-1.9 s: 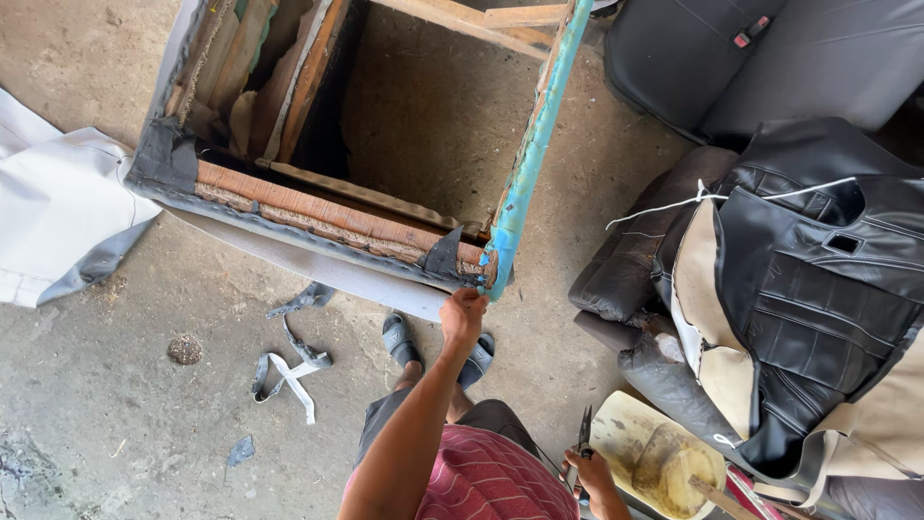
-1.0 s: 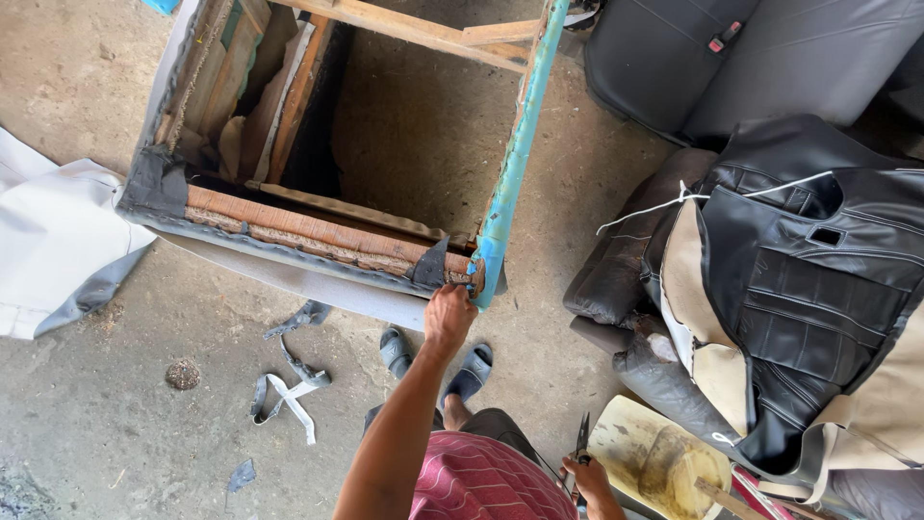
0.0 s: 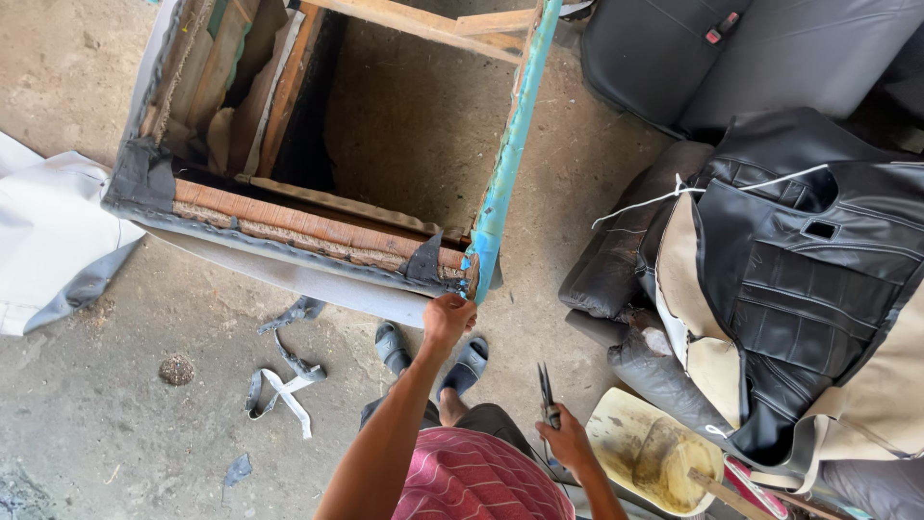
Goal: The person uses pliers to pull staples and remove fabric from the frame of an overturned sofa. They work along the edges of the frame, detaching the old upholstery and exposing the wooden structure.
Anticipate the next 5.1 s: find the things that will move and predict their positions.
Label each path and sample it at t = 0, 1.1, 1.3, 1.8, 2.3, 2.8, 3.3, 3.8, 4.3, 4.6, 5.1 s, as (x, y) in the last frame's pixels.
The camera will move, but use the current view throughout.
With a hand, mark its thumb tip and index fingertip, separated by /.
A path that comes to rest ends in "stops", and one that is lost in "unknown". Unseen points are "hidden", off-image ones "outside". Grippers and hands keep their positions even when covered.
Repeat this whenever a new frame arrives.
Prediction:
black-handled pliers: (550, 404) (548, 440) (544, 442) (557, 435) (546, 426) (521, 374) (482, 346) (483, 348) (465, 349) (472, 346) (477, 346)
left hand: (471, 304)/(469, 306) (458, 279)/(465, 269) (444, 298)/(449, 287) (447, 293)/(447, 291) (449, 302)/(449, 314) (438, 328)/(427, 321) (461, 313)/(450, 308) (471, 318)/(473, 325) (461, 318)/(460, 325) (463, 311)/(462, 322) (463, 311)/(465, 317)
right hand: (538, 421)/(543, 410) (530, 454)/(536, 451) (526, 449)/(531, 449) (540, 448)/(545, 444) (532, 444)/(537, 430) (515, 400)/(513, 374) (483, 377)/(483, 352) (473, 373)/(477, 360) (449, 358)/(454, 366) (457, 365)/(464, 362) (465, 361)/(469, 347)

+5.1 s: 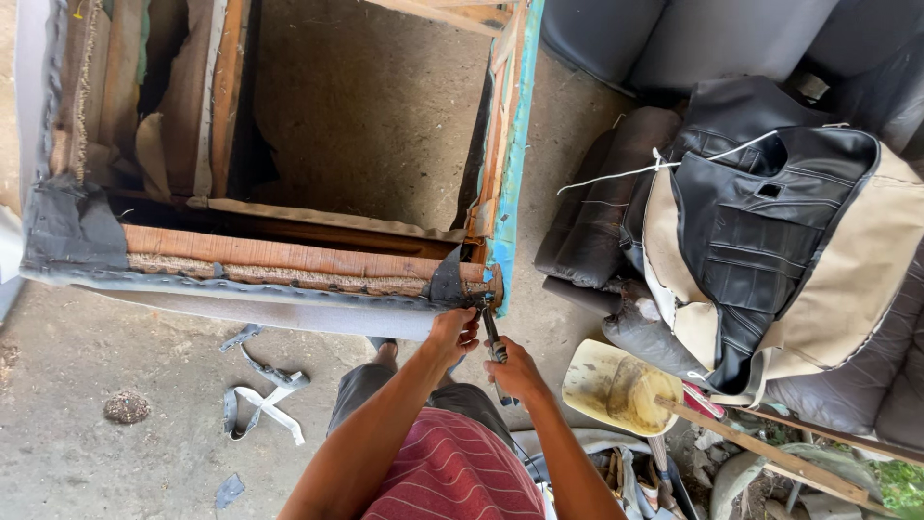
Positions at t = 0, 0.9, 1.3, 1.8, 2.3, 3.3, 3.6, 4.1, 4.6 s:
black-handled pliers: (495, 345) (481, 334) (492, 333) (498, 334) (495, 327) (499, 318) (497, 316) (503, 331) (481, 319)
left hand: (471, 308)/(475, 315) (469, 296)/(470, 307) (472, 300)/(476, 311) (478, 300)/(474, 310) (475, 295)/(470, 305) (459, 298)/(455, 298) (460, 293)/(455, 294) (447, 290)/(441, 297) (444, 289)/(440, 298)
right hand: (486, 363)/(486, 347) (471, 345)/(476, 349) (491, 358)/(499, 342) (486, 355)/(488, 340) (480, 337)/(482, 342) (494, 335)/(497, 320) (486, 324)/(493, 322) (491, 348)/(492, 330) (465, 330)/(467, 329)

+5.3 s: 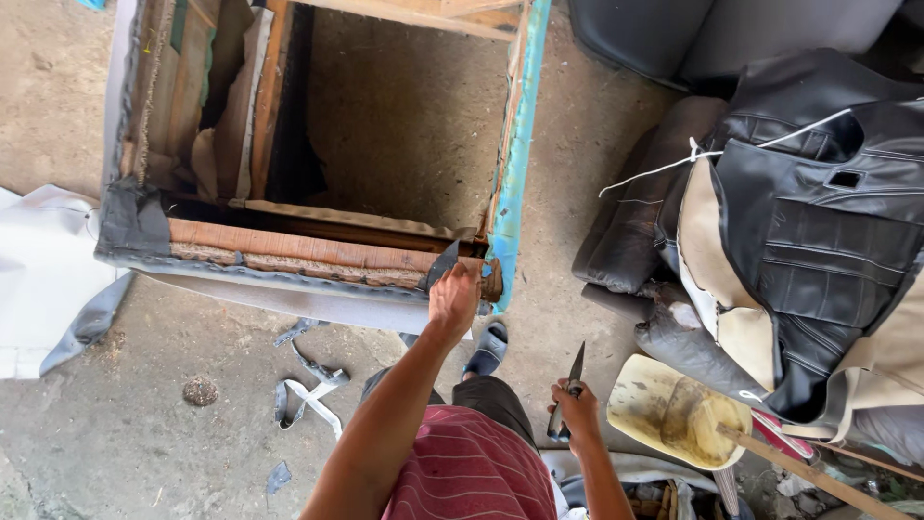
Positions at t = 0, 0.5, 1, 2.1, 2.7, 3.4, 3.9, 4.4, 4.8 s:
black-handled pliers: (572, 384) (549, 388) (488, 356) (459, 346) (469, 332) (466, 353) (472, 361) (477, 380) (500, 404)
long gray upholstery strip: (267, 277) (267, 277) (267, 277) (277, 285) (286, 284) (292, 291) (298, 287) (269, 284) (279, 289)
left hand: (476, 282)/(473, 278) (460, 324)/(480, 290) (468, 295)/(463, 291) (473, 318)/(474, 329) (478, 311)/(484, 321) (481, 323)/(488, 334) (479, 327)/(484, 346) (475, 321)/(478, 331) (458, 325)/(468, 325)
right hand: (554, 390)/(558, 386) (529, 407)/(538, 387) (484, 389)/(474, 353) (467, 350)/(461, 356) (455, 346)/(474, 344) (465, 361)/(452, 356) (474, 382)/(478, 356) (468, 402)/(470, 406) (516, 449)/(510, 412)

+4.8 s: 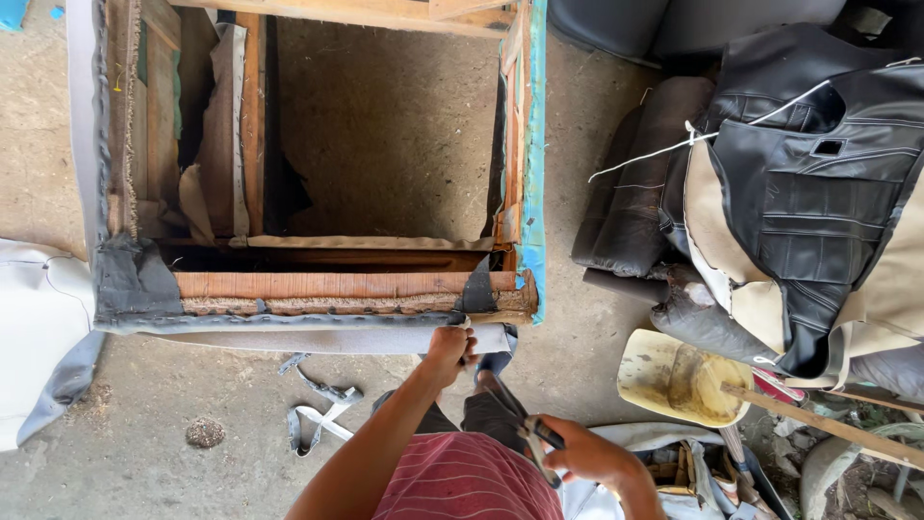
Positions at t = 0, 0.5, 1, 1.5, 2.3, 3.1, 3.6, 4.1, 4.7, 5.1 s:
black-handled pliers: (520, 416) (483, 331) (483, 331) (489, 352) (551, 429) (555, 422) (551, 410) (452, 368) (390, 321) (366, 290)
long gray upholstery strip: (284, 321) (271, 319) (204, 313) (231, 302) (279, 328) (279, 328) (279, 328) (259, 306) (212, 296) outside
small triangular black fabric scrap: (478, 289) (478, 289) (478, 289) (478, 289) (478, 289) (487, 277) (484, 341) (432, 350) (432, 350) hidden
left hand: (466, 334)/(476, 333) (435, 324)/(431, 334) (212, 361)/(210, 394) (350, 307)/(363, 285) (390, 269)/(385, 267) (487, 293)/(486, 280) (482, 361)/(495, 338) (352, 300)/(325, 303) (344, 291)/(341, 296) (18, 336)/(22, 349)
right hand: (541, 462)/(530, 423) (478, 369)/(488, 324) (490, 358)/(488, 319) (487, 377)/(493, 336) (547, 457)/(549, 435) (543, 443)/(547, 429) (541, 432)/(544, 415) (450, 384)/(453, 360) (392, 349)/(396, 304) (369, 338)/(377, 290)

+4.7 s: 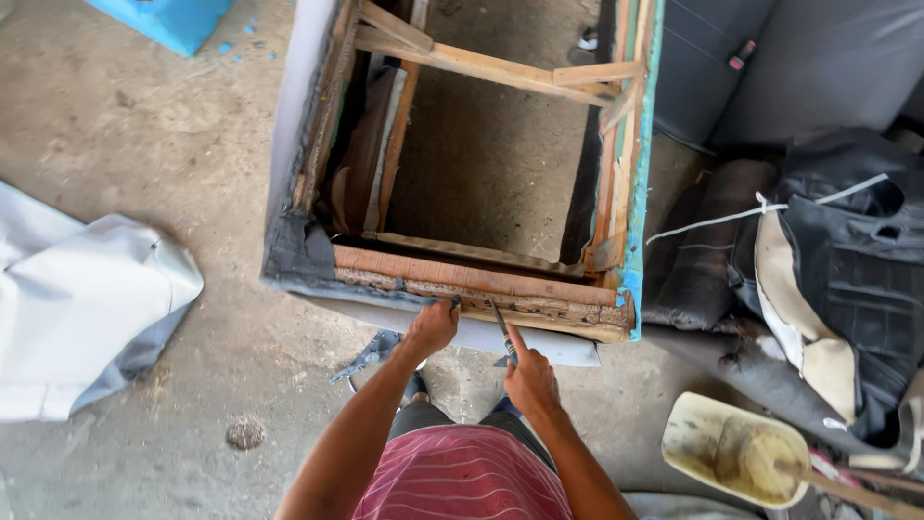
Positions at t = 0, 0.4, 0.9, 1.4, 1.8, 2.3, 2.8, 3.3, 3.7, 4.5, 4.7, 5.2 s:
black-handled pliers: (507, 338) (488, 308) (399, 294) (395, 281) (422, 274) (420, 283) (366, 297) (366, 280) (375, 278) (388, 278) (355, 282) (274, 244)
long gray upholstery strip: (383, 298) (235, 310) (294, 272) (306, 273) (196, 219) (259, 196) (264, 187) stops
larger black fabric patch: (300, 250) (300, 250) (300, 250) (300, 250) (300, 250) (300, 250) (305, 266) (293, 262) (316, 261) (142, 296) (98, 298) hidden
left hand: (457, 309)/(450, 314) (215, 318)/(212, 330) (348, 306)/(318, 281) (352, 284)/(350, 302) (177, 248)/(181, 254) (270, 192)/(272, 171) (310, 267)/(327, 259) (289, 282)/(304, 265) (326, 282)/(333, 280) (228, 278)/(233, 256) (260, 222)/(265, 203) (290, 205)/(288, 203)
right hand: (507, 363)/(512, 323) (491, 351)/(497, 309) (414, 328)/(407, 296) (402, 307)/(397, 283) (423, 298)/(418, 284) (420, 306)/(415, 285) (371, 322)/(376, 290) (357, 309)/(375, 282) (361, 313)/(380, 284) (392, 308)/(398, 275) (346, 298)/(364, 272) (263, 249)/(283, 233)

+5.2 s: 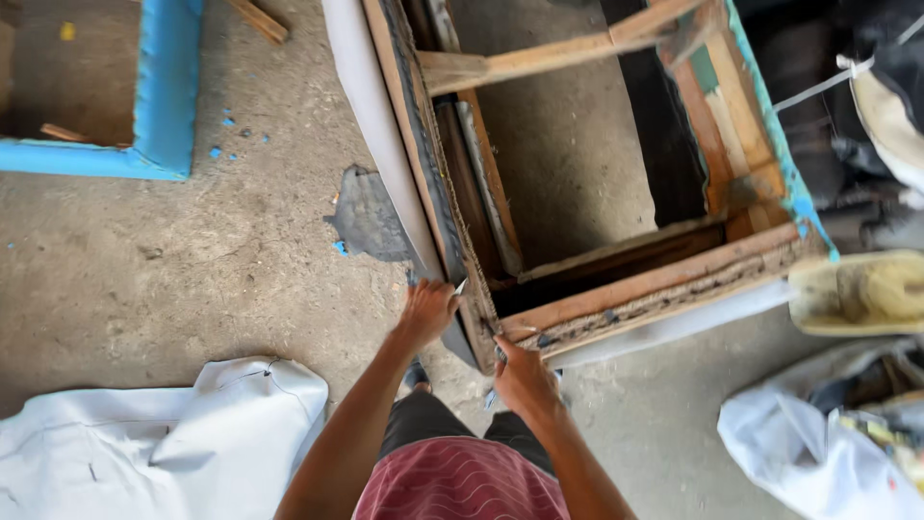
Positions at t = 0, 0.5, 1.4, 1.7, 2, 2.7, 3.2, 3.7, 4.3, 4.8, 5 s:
black-handled pliers: (498, 348) (490, 336) (491, 335) (470, 309) (442, 263) (438, 251) (441, 246) (450, 257) (410, 166) (358, 95) (374, 109)
long gray upholstery strip: (456, 290) (455, 276) (294, 136) (394, 159) (401, 155) (404, 144) outside outside outside outside outside
left hand: (458, 296)/(449, 294) (461, 291)/(450, 295) (238, 147)/(224, 106) (374, 188)/(364, 167) (411, 176)/(403, 169) (412, 179)/(404, 181) outside outside outside outside outside
right hand: (496, 358)/(494, 332) (491, 358)/(492, 329) (491, 354)/(490, 329) (468, 321)/(473, 291) (436, 275)/(452, 247) (423, 267)/(448, 248) (430, 267)/(448, 251) (439, 274)/(460, 255) (397, 172)/(425, 159) (338, 102)/(371, 94) (354, 114)/(387, 110)

